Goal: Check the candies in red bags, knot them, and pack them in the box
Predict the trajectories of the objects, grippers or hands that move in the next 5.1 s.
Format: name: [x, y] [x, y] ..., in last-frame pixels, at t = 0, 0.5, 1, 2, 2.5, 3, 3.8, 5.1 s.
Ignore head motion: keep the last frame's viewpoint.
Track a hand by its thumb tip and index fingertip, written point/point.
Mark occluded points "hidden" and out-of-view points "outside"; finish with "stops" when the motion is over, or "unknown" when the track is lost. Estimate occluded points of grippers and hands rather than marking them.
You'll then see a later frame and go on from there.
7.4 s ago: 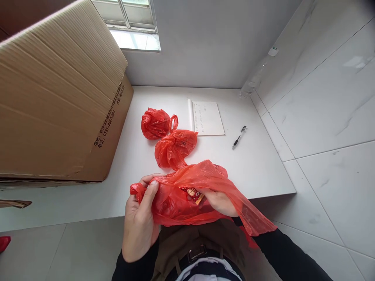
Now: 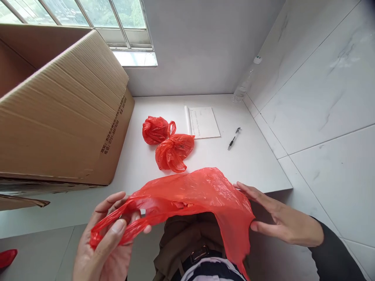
red plastic bag of candies: [193, 197] [199, 200] [205, 234] [200, 195] [182, 205] [186, 191] [184, 198] [190, 195]
left hand: [129, 215]/[122, 196] [159, 213]/[163, 209] [196, 212]/[198, 212] unknown
right hand: [252, 222]/[239, 185] [235, 214]/[233, 203] [206, 205]/[198, 187] [204, 187]/[195, 178] [198, 192]/[167, 177] [205, 181]/[198, 179] [194, 179]/[184, 165] [194, 172]/[192, 173]

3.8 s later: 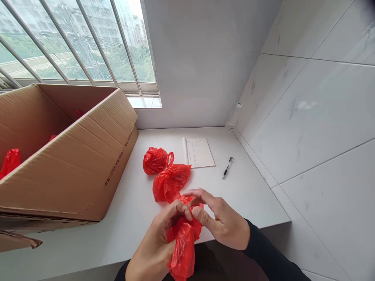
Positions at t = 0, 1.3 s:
left hand: [196, 231]/[189, 224] [182, 226]/[194, 214]
right hand: [195, 212]/[185, 198] [194, 205]/[193, 206]

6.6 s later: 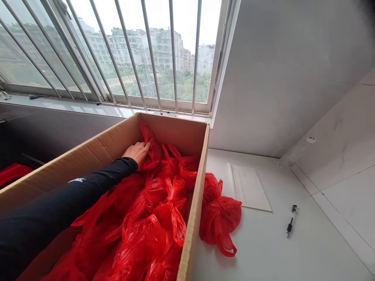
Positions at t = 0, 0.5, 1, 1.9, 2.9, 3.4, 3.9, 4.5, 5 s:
red plastic bag of candies: [151, 152] [178, 137] stops
red plastic bag of candies: [220, 219] [220, 219] [222, 219] [254, 273] outside outside outside outside outside

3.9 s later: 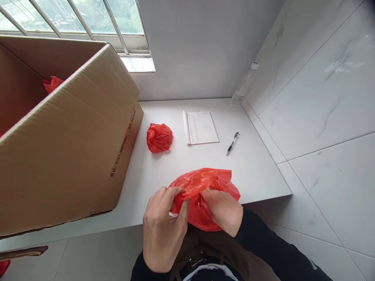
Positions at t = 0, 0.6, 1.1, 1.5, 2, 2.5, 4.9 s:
red plastic bag of candies: [202, 197] [194, 193] [193, 200] [198, 196] [199, 198] [186, 198] [184, 205]
left hand: [185, 197]/[183, 192] [176, 210]/[165, 205] [174, 208]/[153, 190] [177, 212]/[174, 206] [196, 219]/[184, 209] [170, 203]/[164, 188] [163, 209]/[160, 197]

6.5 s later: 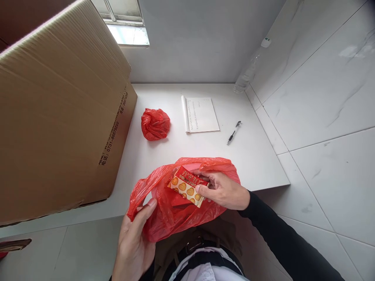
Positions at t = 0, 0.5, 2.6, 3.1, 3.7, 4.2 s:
red and yellow snack packet: [189, 186] [191, 186] [181, 184] hidden hidden hidden
right hand: [194, 187]/[185, 177] [195, 183]/[188, 176] [191, 191]/[188, 177] [193, 175]/[190, 173] [192, 185]/[184, 180] [183, 188]/[182, 180]

